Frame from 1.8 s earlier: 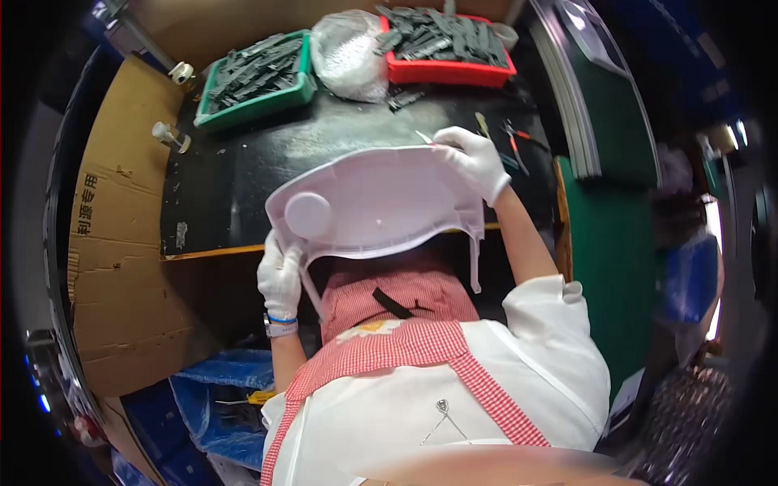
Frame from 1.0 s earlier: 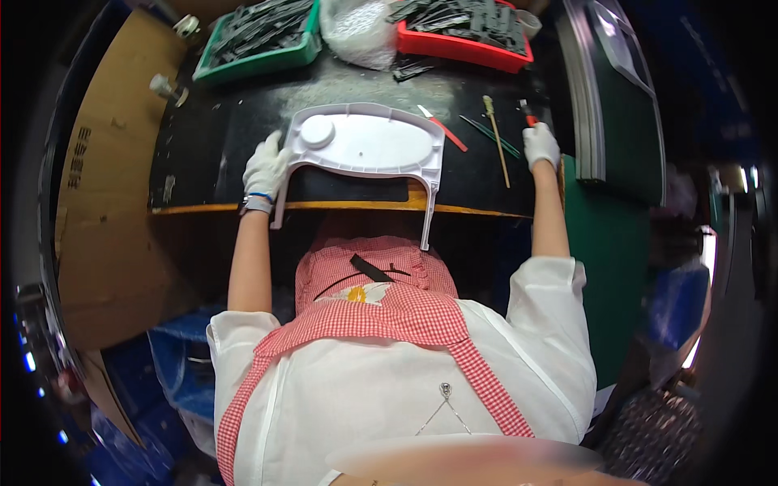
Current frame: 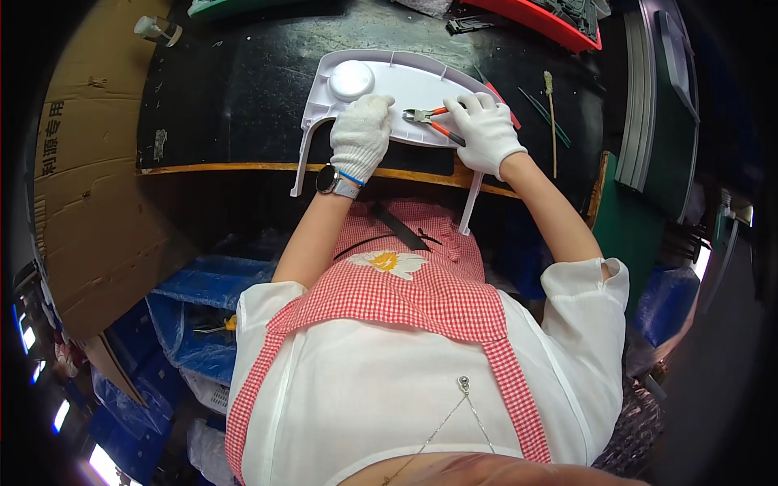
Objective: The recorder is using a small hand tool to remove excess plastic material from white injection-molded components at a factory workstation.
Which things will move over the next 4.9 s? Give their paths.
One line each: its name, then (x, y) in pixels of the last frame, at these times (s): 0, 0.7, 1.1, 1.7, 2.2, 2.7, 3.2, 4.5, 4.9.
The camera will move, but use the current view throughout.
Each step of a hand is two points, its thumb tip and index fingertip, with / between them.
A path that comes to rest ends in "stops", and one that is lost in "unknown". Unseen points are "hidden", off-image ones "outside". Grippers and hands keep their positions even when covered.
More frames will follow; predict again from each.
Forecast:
white plastic tray with cup recess: (401, 95) (406, 91) (417, 99) (417, 99) (405, 103) stops
orange-handled cutting pliers: (432, 119) (431, 120) (455, 127) (577, 141) stops
green-handled trimming knife: (545, 117) (545, 117) (545, 117) (545, 117) (537, 108) (427, 124) (414, 127) (419, 119) (525, 109)
left hand: (385, 115)/(388, 101) (401, 111)/(400, 109) outside (400, 113)/(400, 98) (390, 148)/(392, 143) (408, 135)/(390, 102) (413, 139)/(384, 95) (415, 130)/(384, 91) (328, 134)/(302, 101)
right hand: (467, 143)/(450, 101) (463, 140)/(455, 122) (469, 159)/(471, 135) (563, 141)/(580, 133) (544, 119)/(546, 108) (444, 139)/(428, 122) (430, 147)/(421, 138) (433, 144)/(425, 134) (523, 122)/(526, 110)

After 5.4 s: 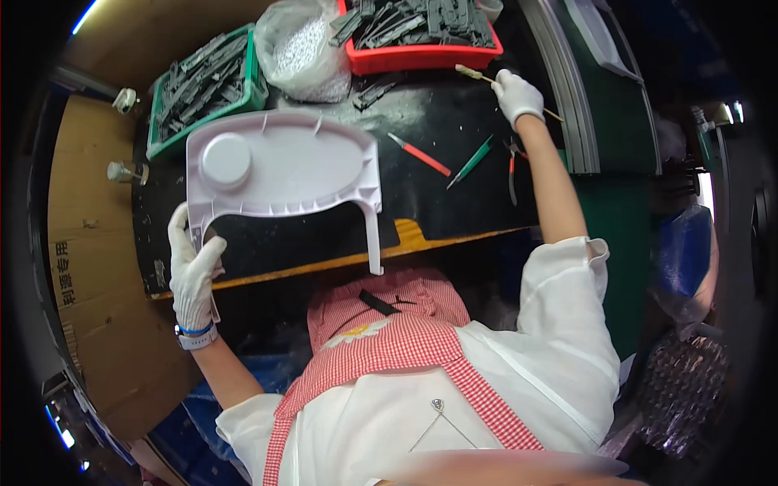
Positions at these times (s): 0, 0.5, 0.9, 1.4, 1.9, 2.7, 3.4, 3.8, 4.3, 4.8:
white plastic tray with cup recess: (284, 164) (276, 196) (277, 198) (251, 153) (248, 173) (220, 156) (220, 217) (222, 258) (251, 311) (255, 296)
red-handled trimming knife: (422, 156) (422, 156) (422, 156) (422, 156) (422, 156) (422, 156) (362, 188) (341, 318) (327, 321) (337, 329)
wooden swab stick: (508, 89) outside outside (498, 14) (351, 219) (431, 145) (470, 135) stops
left hand: (218, 241)/(195, 203) (214, 264)/(195, 238) (215, 266)/(196, 239) (194, 262)/(163, 195) (203, 179)/(173, 142) (184, 182)/(184, 137) (317, 276)/(283, 214) (193, 190)/(189, 170) (225, 251)/(217, 236) (197, 233)/(209, 218)
right hand: (493, 83)/(502, 84) outside/(510, 2) outside (497, 22)/(493, 14) (361, 219)/(357, 212) (439, 153)/(436, 144) (365, 200)/(333, 206) (337, 345)/(307, 317) (327, 327)/(307, 293) (333, 342)/(345, 318)

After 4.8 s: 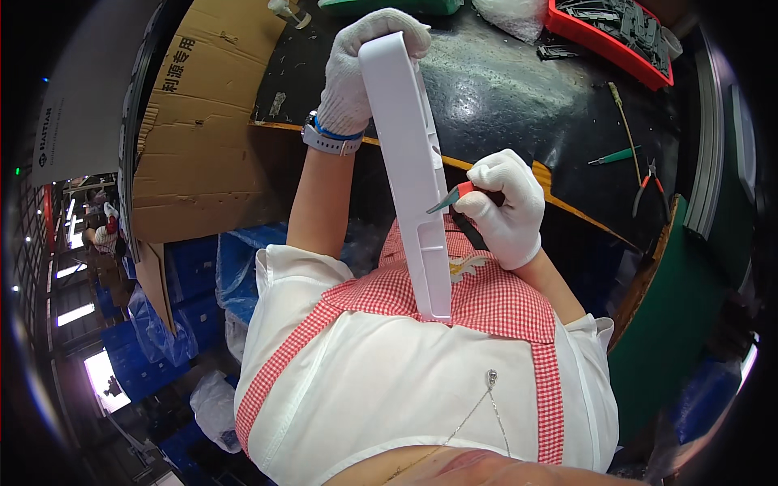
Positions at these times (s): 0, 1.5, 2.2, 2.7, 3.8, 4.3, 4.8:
white plastic tray with cup recess: (399, 122) (282, 98) (313, 115) (309, 120) (359, 125) (355, 119) (375, 84)
red-handled trimming knife: (462, 191) (482, 156) (487, 191) (494, 169) (484, 159) (568, 130) (568, 130)
left hand: (381, 39)/(401, 34) (341, 6)/outside (308, 51)/(346, 30) (358, 40)/(394, 24) (388, 68)/(404, 59) (400, 59)/(409, 45) (475, 191)/(482, 186)
right hand: (450, 202)/(476, 185) (465, 176)/(456, 146) (478, 196)/(491, 171) (482, 173)/(494, 150) (478, 158)/(488, 144) (521, 136)/(526, 122) (458, 145)/(435, 125)

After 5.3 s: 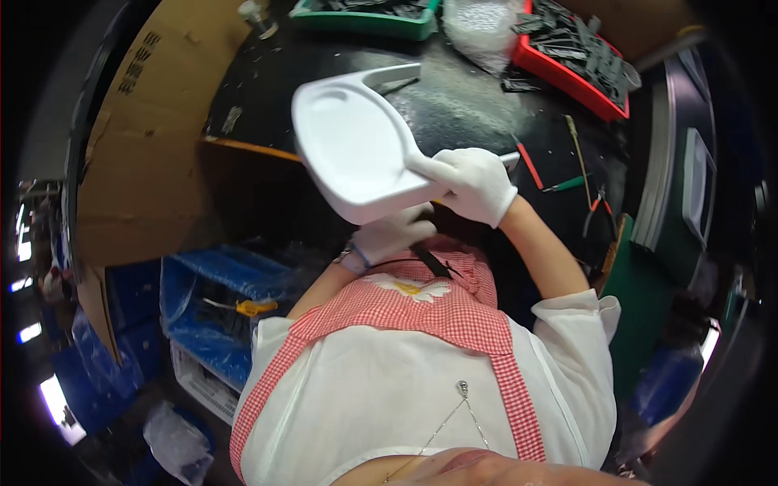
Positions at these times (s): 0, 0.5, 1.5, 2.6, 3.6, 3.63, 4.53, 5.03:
white plastic tray with cup recess: (359, 143) (440, 136) (439, 143) (444, 138) (440, 136) (442, 136) (443, 135) (437, 199)
gray plastic latch strip: (523, 85) (523, 85) (550, 127) hidden hidden hidden hidden hidden
gray plastic latch strip: hidden hidden hidden (335, 152) (339, 151) (340, 151) (353, 159) hidden
left hand: (426, 224)/(420, 200) (360, 157)/(350, 142) (364, 1)/(346, 1) (335, 144)/(346, 146) (342, 145)/(349, 146) (342, 146)/(350, 147) (365, 175)/(347, 145) (362, 200)/(363, 216)
right hand: (440, 186)/(416, 162) (532, 147)/(532, 145) (543, 148)/(548, 140) (501, 210)/(526, 189) (485, 209)/(523, 187) (483, 210)/(524, 187) (497, 213)/(525, 190) (509, 243)/(489, 258)

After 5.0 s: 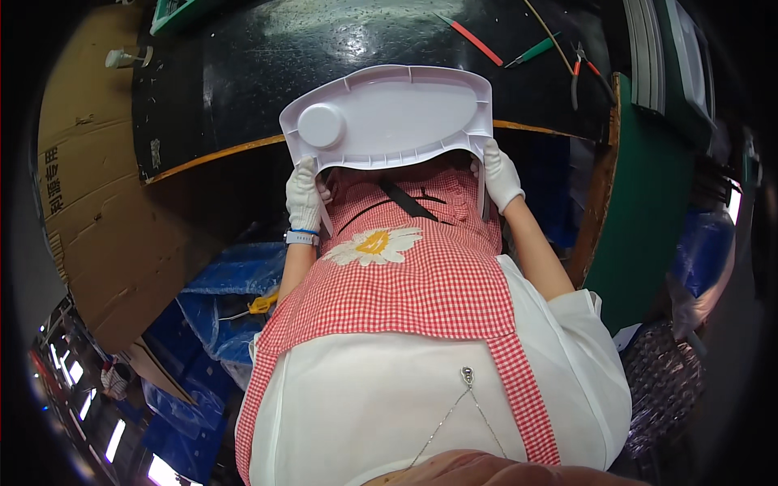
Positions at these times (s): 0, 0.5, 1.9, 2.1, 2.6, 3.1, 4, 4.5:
white plastic tray with cup recess: (389, 118) (389, 124) (242, 200) (273, 188) (290, 96) (530, 148) (605, 333) (618, 328)
left hand: (306, 158)/(318, 171) (339, 197)/(331, 197) (331, 193)/(317, 179) (371, 209)/(365, 187) (273, 198)/(273, 164) (394, 136)/(425, 124) (453, 130)/(460, 128) (365, 147)/(373, 139)
right hand: (488, 139)/(473, 159) (486, 177)/(478, 194) (398, 171)/(405, 169) (398, 185)/(402, 176) (392, 208)/(391, 180) (576, 193)/(590, 174) (603, 339)/(604, 344) (681, 109)/(675, 112)

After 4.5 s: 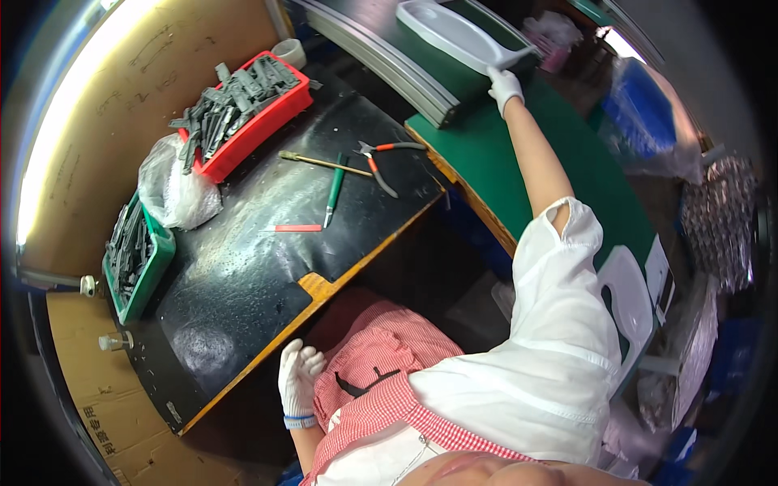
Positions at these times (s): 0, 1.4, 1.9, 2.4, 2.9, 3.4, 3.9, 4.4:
white plastic tray with cup recess: (452, 34) (262, 299) (248, 312) (252, 303) (247, 302) (254, 301) (264, 298) (264, 298)
orange-handled cutting pliers: (377, 156) (384, 150) (268, 286) (276, 299) (270, 304) (272, 305) (291, 248) (399, 165)
left hand: (292, 353)/(297, 343) (249, 337)/(252, 324) (312, 308)/(293, 298) (253, 317)/(245, 310) (254, 316)/(245, 310) (256, 317)/(255, 312) (224, 317)/(219, 314) (188, 229)/(177, 225)
right hand: (482, 67)/(487, 74) (400, 172)/(399, 153) (303, 297)/(291, 275) (309, 282)/(275, 273) (304, 279)/(268, 272) (302, 283)/(283, 280) (326, 247)/(302, 230) (401, 173)/(405, 152)

